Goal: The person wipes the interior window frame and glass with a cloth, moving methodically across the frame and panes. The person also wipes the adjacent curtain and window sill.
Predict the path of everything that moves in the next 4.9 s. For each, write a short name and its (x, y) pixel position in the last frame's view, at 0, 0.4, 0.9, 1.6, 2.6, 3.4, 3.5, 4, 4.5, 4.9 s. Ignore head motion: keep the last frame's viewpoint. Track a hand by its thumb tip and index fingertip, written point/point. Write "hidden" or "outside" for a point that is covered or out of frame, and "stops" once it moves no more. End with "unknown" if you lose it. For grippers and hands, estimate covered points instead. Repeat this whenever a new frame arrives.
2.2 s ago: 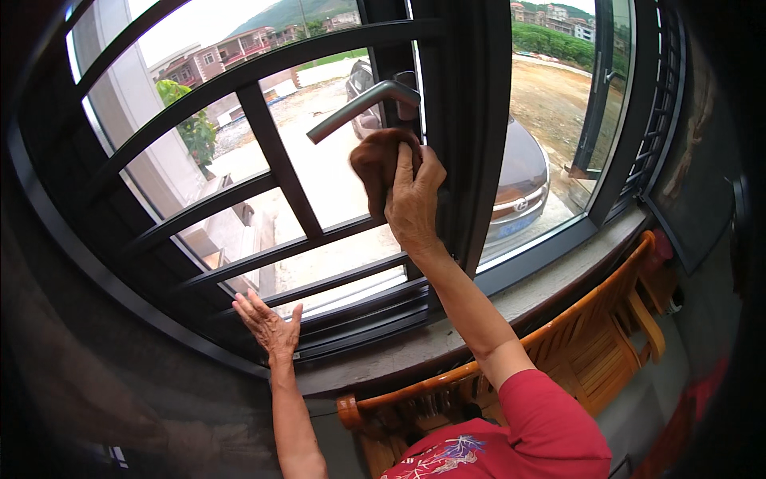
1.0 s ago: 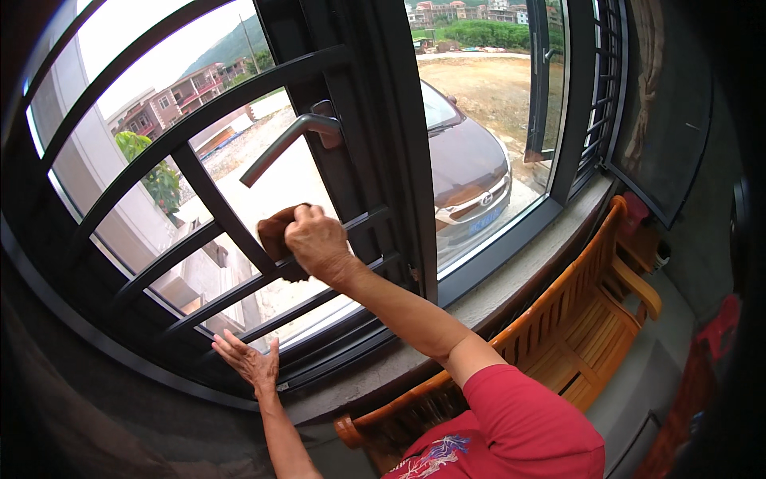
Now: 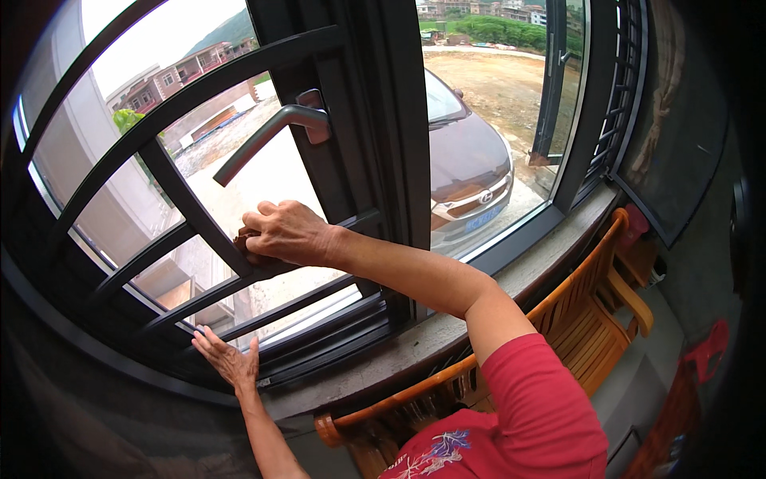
brown cloth: (245, 243) (215, 233) (297, 242) (258, 261) (191, 205) (127, 251) (144, 243) (205, 280) (150, 319) (209, 284)
left hand: (252, 340)/(206, 327) (251, 342)/(205, 328) (251, 343)/(207, 327) (254, 341)/(207, 325) (265, 337)/(216, 324) (265, 338)/(224, 324) (264, 340)/(223, 325) (263, 340)/(223, 324) (266, 334)/(229, 317) (260, 343)/(220, 324)
right hand: (255, 251)/(262, 240) (220, 219)/(227, 211) (295, 232)/(304, 222) (251, 244)/(246, 248) (159, 250)/(158, 244) (131, 279)/(122, 275) (149, 270)/(128, 259) (217, 303)/(200, 295) (150, 340)/(143, 336) (220, 299)/(204, 286)

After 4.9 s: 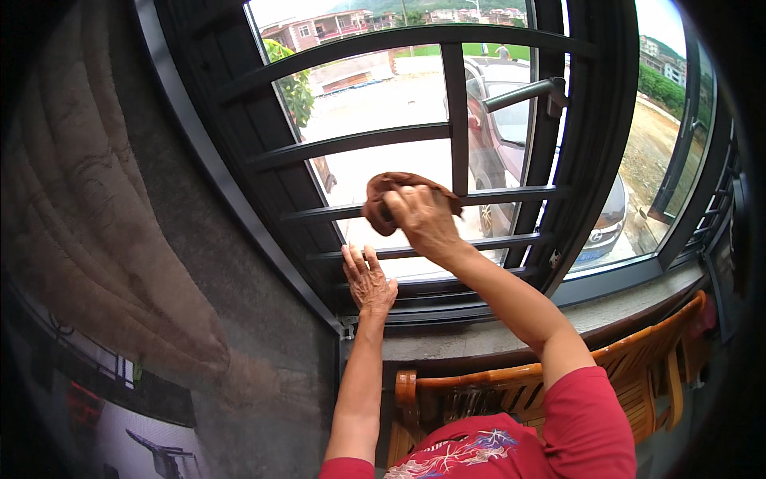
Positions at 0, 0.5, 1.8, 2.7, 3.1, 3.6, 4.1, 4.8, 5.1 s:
brown cloth: (397, 196) (392, 209) (463, 193) (458, 238) (475, 237) (543, 110) (562, 76) (531, 151) (575, 158)
left hand: (393, 277)/(367, 244) (386, 277)/(366, 245) (447, 195)/(423, 184) (454, 198)/(411, 186) (452, 196)/(415, 186) (453, 187)/(430, 189) stops
right hand: (400, 214)/(393, 196) (401, 230)/(389, 218) (464, 224)/(458, 211) (433, 262)/(428, 256) (476, 261)/(471, 256) (549, 156)/(547, 141) (577, 104)/(577, 84) (540, 175)/(540, 166) (588, 168)/(587, 151)

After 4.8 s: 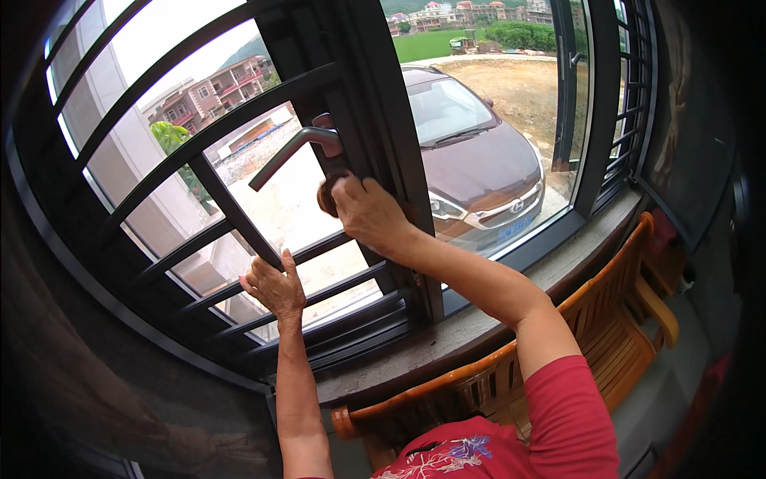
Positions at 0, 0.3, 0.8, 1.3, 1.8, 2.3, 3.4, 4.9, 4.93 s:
brown cloth: (333, 194) (357, 192) (340, 115) (326, 67) (377, 219) (374, 209) (416, 188) (396, 220) (401, 227)
right hand: (349, 213)/(348, 204) (377, 193)/(368, 177) (371, 127)/(367, 111) (355, 86)/(355, 76) (398, 231)/(394, 219) (395, 208)/(388, 196) (400, 183)/(409, 184) (407, 221)/(424, 185) (406, 226)/(425, 190)

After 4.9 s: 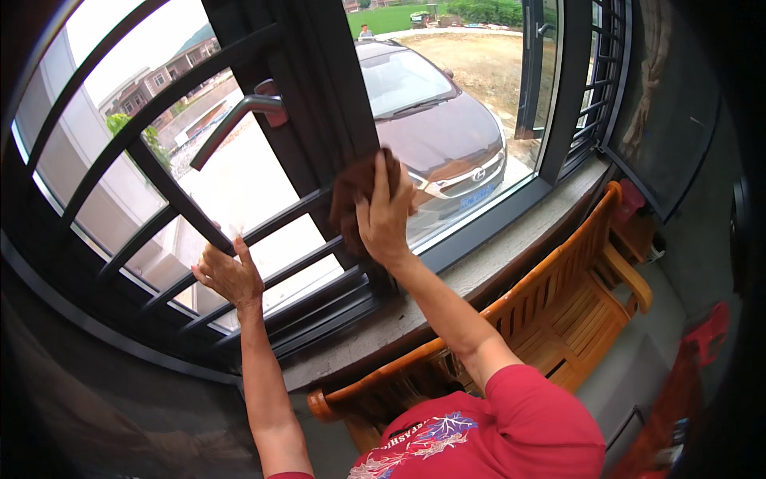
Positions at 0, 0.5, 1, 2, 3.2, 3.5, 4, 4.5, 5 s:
brown cloth: (357, 198) (400, 142) (411, 38) (509, 78) (519, 155) (502, 116) (360, 29) (294, 88) (195, 145)
left hand: (238, 239)/(217, 239) (230, 246)/(213, 250) (223, 254)/(204, 258) (213, 259)/(196, 263) (198, 267)/(185, 275) (214, 264)/(198, 264) (236, 249)/(212, 254) (244, 241)/(218, 248) (258, 236)/(228, 240)
right hand: (362, 196)/(381, 156) (390, 156)/(385, 123) (398, 38)/(397, 30) (515, 69)/(525, 57) (526, 142)/(530, 146) (502, 107)/(517, 100) (360, 49)/(359, 17) (308, 110)/(287, 74) (207, 160)/(192, 144)

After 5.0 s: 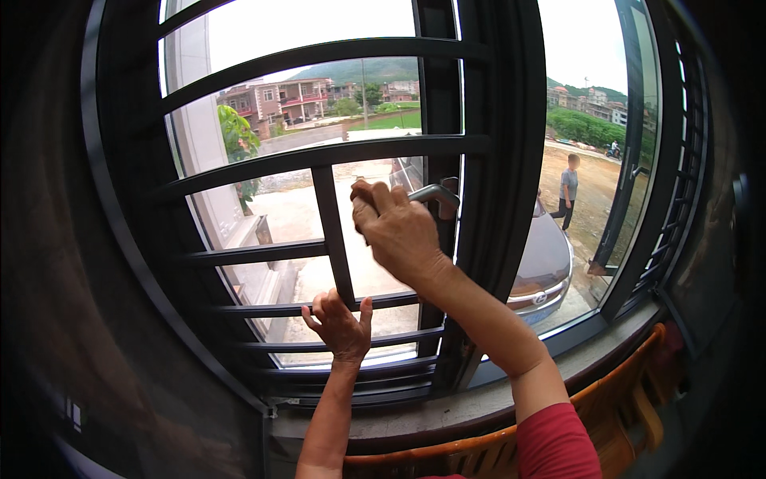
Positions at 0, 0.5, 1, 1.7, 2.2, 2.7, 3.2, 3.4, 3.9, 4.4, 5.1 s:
brown cloth: (364, 199) (460, 166) (248, 217) (193, 226) (360, 181) (461, 73) (388, 80) (318, 97) (158, 167) (212, 138) (459, 56)
left hand: (369, 299)/(339, 291) (371, 299)/(341, 290) (371, 308)/(350, 289) (309, 311)/(293, 305) (304, 312)/(286, 302) (301, 311)/(283, 303) (306, 311)/(288, 306) (314, 310)/(292, 304) (317, 313)/(295, 303) (313, 317)/(291, 306) (306, 313)/(284, 302)
right hand: (370, 218)/(361, 197) (456, 134)/(452, 116) (215, 176)/(212, 155) (165, 191)/(160, 178) (353, 144)/(358, 121) (472, 60)/(470, 22) (358, 56)/(378, 29) (290, 73)/(292, 41) (134, 123)/(126, 113) (181, 96)/(173, 81) (473, 60)/(456, 26)

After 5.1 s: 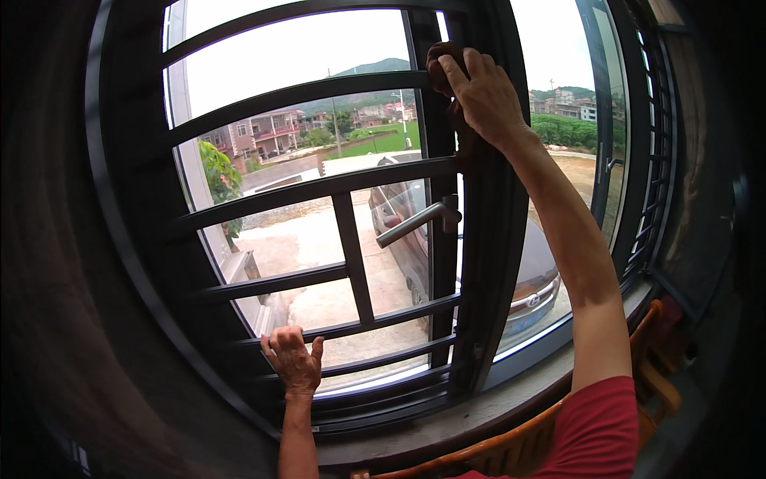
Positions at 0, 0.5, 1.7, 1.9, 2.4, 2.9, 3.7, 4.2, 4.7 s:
brown cloth: (450, 84) (431, 173) (364, 300) (413, 256) (403, 239) (415, 266) (398, 257) (382, 312) (427, 301)
glass window sash with silver handle: (311, 204) (311, 204) (311, 204) (311, 204) (306, 197) (309, 199) (294, 200) (304, 199) (304, 199)
left hand: (322, 338)/(299, 330) (330, 337)/(309, 331) (327, 338)/(303, 327) (321, 338)/(299, 327) (317, 341)/(294, 332) (319, 342)/(296, 333) (311, 337)/(297, 338) (308, 332)/(295, 333) (309, 325)/(298, 332)
right hand: (462, 87)/(447, 57) (426, 162)/(424, 143) (365, 317)/(367, 306) (415, 256)/(416, 235) (409, 242)/(405, 219) (420, 252)/(422, 242) (400, 238)/(397, 219) (370, 298)/(356, 300) (437, 310)/(433, 295)

